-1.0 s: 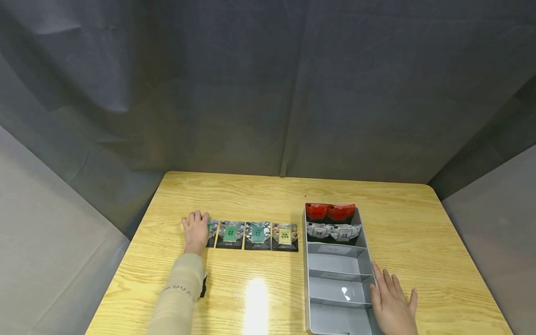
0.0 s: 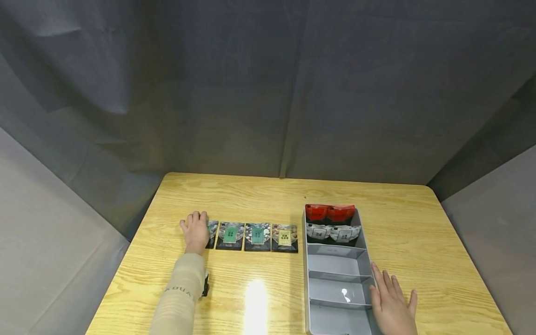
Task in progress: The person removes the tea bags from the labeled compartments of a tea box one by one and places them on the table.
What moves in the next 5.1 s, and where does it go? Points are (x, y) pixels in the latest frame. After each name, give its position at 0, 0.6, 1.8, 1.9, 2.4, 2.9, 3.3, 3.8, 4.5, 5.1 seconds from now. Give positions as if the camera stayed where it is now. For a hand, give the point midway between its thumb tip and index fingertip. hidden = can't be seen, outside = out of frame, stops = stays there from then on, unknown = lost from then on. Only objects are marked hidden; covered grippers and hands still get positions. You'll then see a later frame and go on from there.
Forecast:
white and black tea bag: (318, 234) (318, 234) (318, 234) (318, 234) (325, 235) (326, 232) (325, 222) (310, 217) (285, 250) (288, 270)
left hand: (215, 217) (261, 203) (335, 223) (334, 223) (333, 224) (332, 222) (329, 213) (311, 206) (291, 234) (295, 251)

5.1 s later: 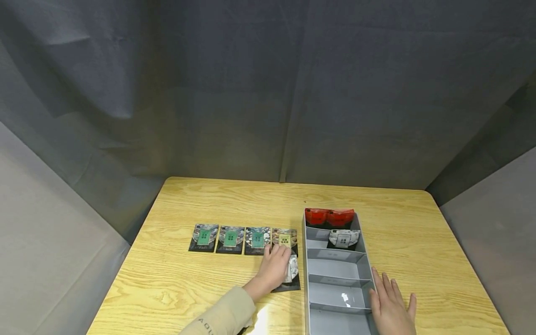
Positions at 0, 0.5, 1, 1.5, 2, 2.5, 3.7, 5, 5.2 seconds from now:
white and black tea bag: (343, 239) (343, 239) (343, 239) (343, 239) (343, 239) (343, 239) (349, 241) (306, 226) (292, 231)
left hand: (295, 254) (296, 255) (297, 255) (304, 235) (332, 227) (349, 229) (350, 232) (300, 221) (287, 226)

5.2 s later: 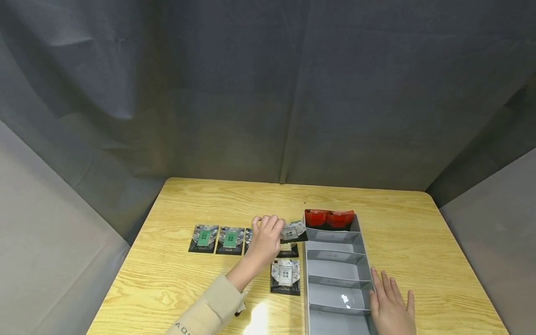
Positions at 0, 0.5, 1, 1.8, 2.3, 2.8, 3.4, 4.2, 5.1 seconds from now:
white and black tea bag: (291, 232) (259, 252) (251, 270) (255, 274) stops
left hand: (287, 227) (259, 242) (257, 255) (258, 257) (260, 255) (267, 238) (305, 214) (326, 210) (322, 209)

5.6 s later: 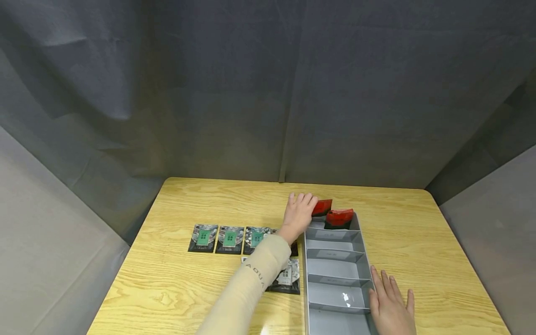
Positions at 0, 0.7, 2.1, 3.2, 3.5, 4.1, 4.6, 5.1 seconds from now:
red and black tea bag: (320, 207) (298, 212) (222, 264) (223, 273) stops
left hand: (318, 202) (291, 207) (227, 251) (232, 255) (232, 256) (232, 252) (254, 230) (293, 215)

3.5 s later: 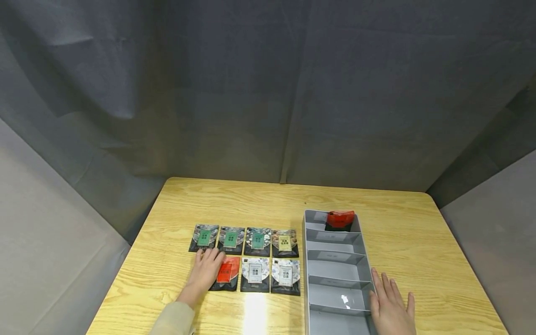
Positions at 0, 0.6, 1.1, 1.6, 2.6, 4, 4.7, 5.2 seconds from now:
red and black tea bag: (340, 221) (340, 221) (340, 221) (340, 221) (340, 221) (343, 223) (331, 212) (304, 217)
left hand: (232, 256) (233, 253) (254, 231) (294, 216) (340, 213) (339, 217) (324, 208) (298, 210)

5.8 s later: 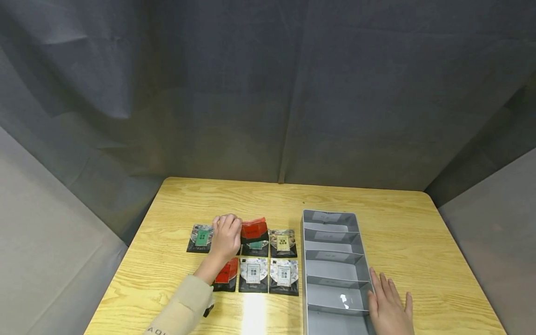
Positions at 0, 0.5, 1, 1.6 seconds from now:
red and black tea bag: (254, 231) (209, 248) (192, 271) (194, 273)
left hand: (250, 223) (209, 237) (196, 255) (200, 254)

